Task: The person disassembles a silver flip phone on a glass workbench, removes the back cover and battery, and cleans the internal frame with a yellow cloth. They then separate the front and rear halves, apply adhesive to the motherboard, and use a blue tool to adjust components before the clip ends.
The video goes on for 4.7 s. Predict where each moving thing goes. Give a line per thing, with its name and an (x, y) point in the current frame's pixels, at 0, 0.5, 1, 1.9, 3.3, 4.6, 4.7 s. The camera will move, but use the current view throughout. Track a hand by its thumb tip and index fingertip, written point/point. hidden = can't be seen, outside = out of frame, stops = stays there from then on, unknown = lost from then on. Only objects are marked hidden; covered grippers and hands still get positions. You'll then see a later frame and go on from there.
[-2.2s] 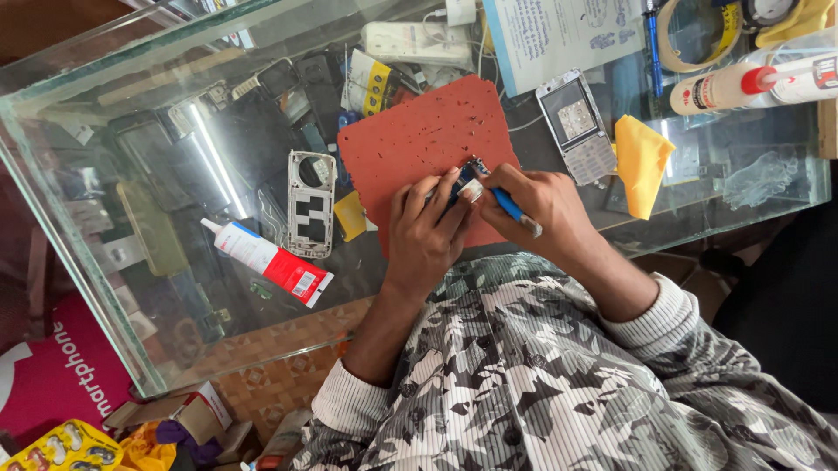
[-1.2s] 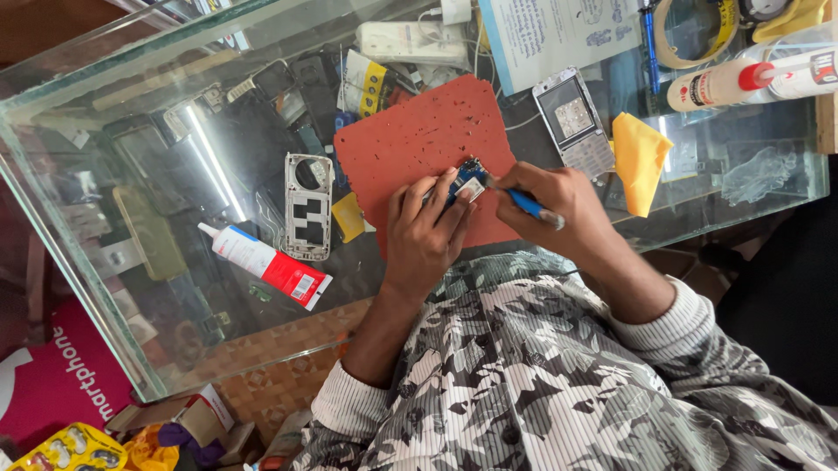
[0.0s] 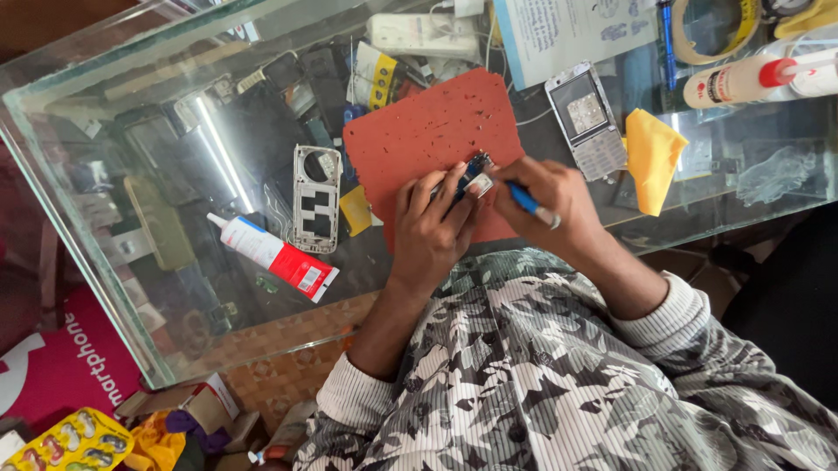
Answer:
blue-handled brush: (522, 198) (524, 198) (530, 191) (561, 189) (556, 194) stops
white phone inner frame: (316, 199) (316, 199) (316, 199) (316, 199) (245, 202) (288, 195) (288, 195)
left hand: (478, 204)/(473, 185) (478, 203)/(472, 183) (480, 199)/(474, 184) (378, 190)/(340, 174) (263, 186)/(160, 177) (390, 225)/(400, 220) (398, 225)/(407, 218)
right hand: (498, 186)/(503, 173) (497, 189)/(500, 174) (502, 182)/(504, 171) (531, 168)/(538, 168) (529, 178)/(534, 172) stops

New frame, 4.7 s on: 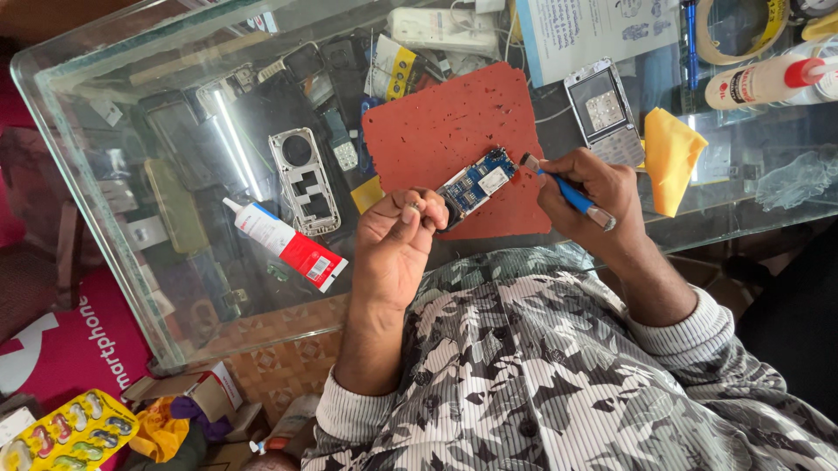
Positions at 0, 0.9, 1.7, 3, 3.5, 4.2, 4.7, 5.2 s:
blue-handled brush: (571, 194) (550, 195) (532, 205) (512, 197) (538, 197) (527, 202) stops
left hand: (411, 216)/(420, 209) (393, 169)/(392, 155) (486, 202)/(473, 177) (490, 196)/(472, 177) (490, 192)/(471, 164) stops
right hand: (546, 179)/(549, 170) (527, 188)/(527, 169) (517, 203)/(516, 180) (498, 203)/(498, 175) (524, 205)/(518, 182) (514, 205)/(507, 181) (521, 200)/(517, 179) (517, 200)/(513, 179)

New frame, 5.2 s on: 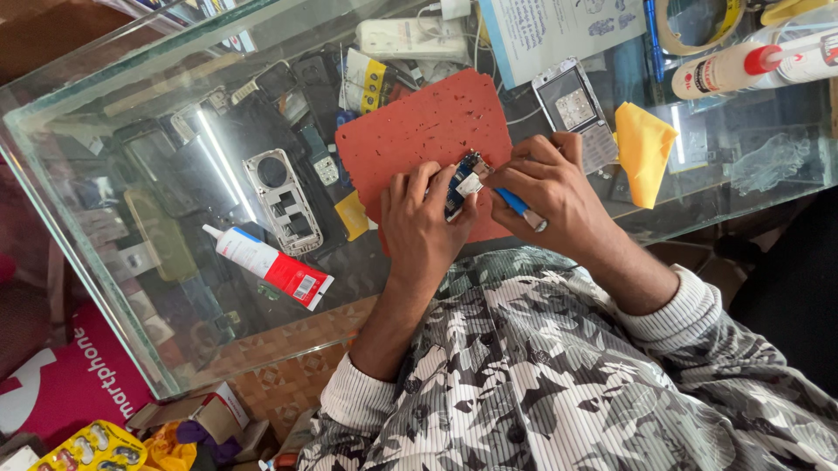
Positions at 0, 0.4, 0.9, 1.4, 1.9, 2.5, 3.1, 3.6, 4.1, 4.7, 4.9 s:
blue-handled brush: (512, 200) (512, 198) (504, 199) (494, 192) (500, 180) (512, 190) (528, 196) (514, 190) (530, 193) (519, 189) (543, 173)
right hand: (498, 202)/(493, 182) (492, 201)/(489, 178) (485, 207)/(477, 177) (476, 198)/(474, 168) (480, 181)/(484, 165) (488, 185)/(493, 175) (500, 191)/(500, 177) (497, 191)/(497, 179) (503, 187)/(504, 177) (494, 181)/(495, 173) (521, 164)/(519, 155)

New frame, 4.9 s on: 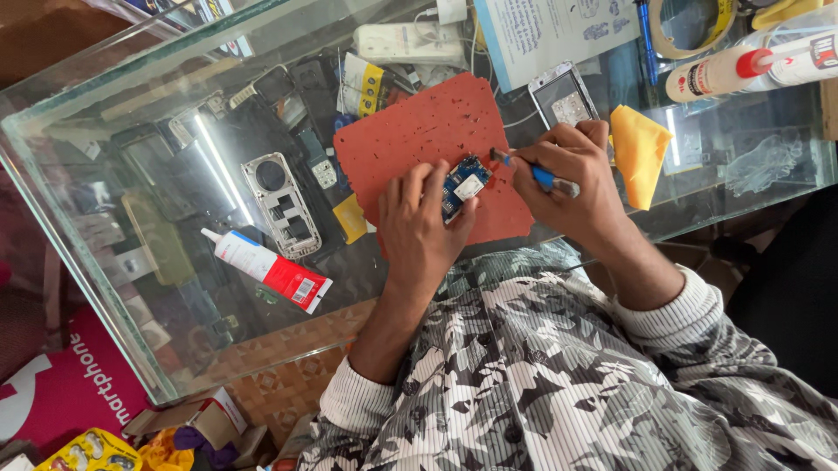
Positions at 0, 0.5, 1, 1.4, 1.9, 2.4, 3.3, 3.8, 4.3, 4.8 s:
blue-handled brush: (540, 175) (575, 192) (593, 197) (756, 133) (756, 109) (544, 209) (628, 179) (759, 93) (737, 176) (508, 209)
blue phone circuit board with screen: (454, 192) (473, 192) (474, 224) (461, 206) (457, 205) (457, 204) (456, 202) stops
squeeze bottle with red cap: (715, 75) (715, 75) (715, 75) (715, 75) (703, 82) (529, 213) (609, 179) (725, 72) (725, 79) (725, 79)
left hand: (470, 199)/(445, 169) (471, 209)/(463, 202) (484, 245)/(475, 217) (475, 226)/(449, 189) (469, 221)/(439, 182) (474, 222)/(443, 186) (472, 219)/(442, 184) (467, 219)/(438, 184) (468, 219)/(441, 184) (472, 216)/(445, 180)
right hand: (518, 167)/(516, 157) (548, 180)/(544, 168) (573, 192)/(565, 177) (689, 100)/(747, 108) (675, 88)/(740, 98) (522, 235)/(530, 207) (588, 188)/(619, 158) (700, 92)/(744, 90) (708, 170)/(724, 156) (494, 215)/(487, 193)

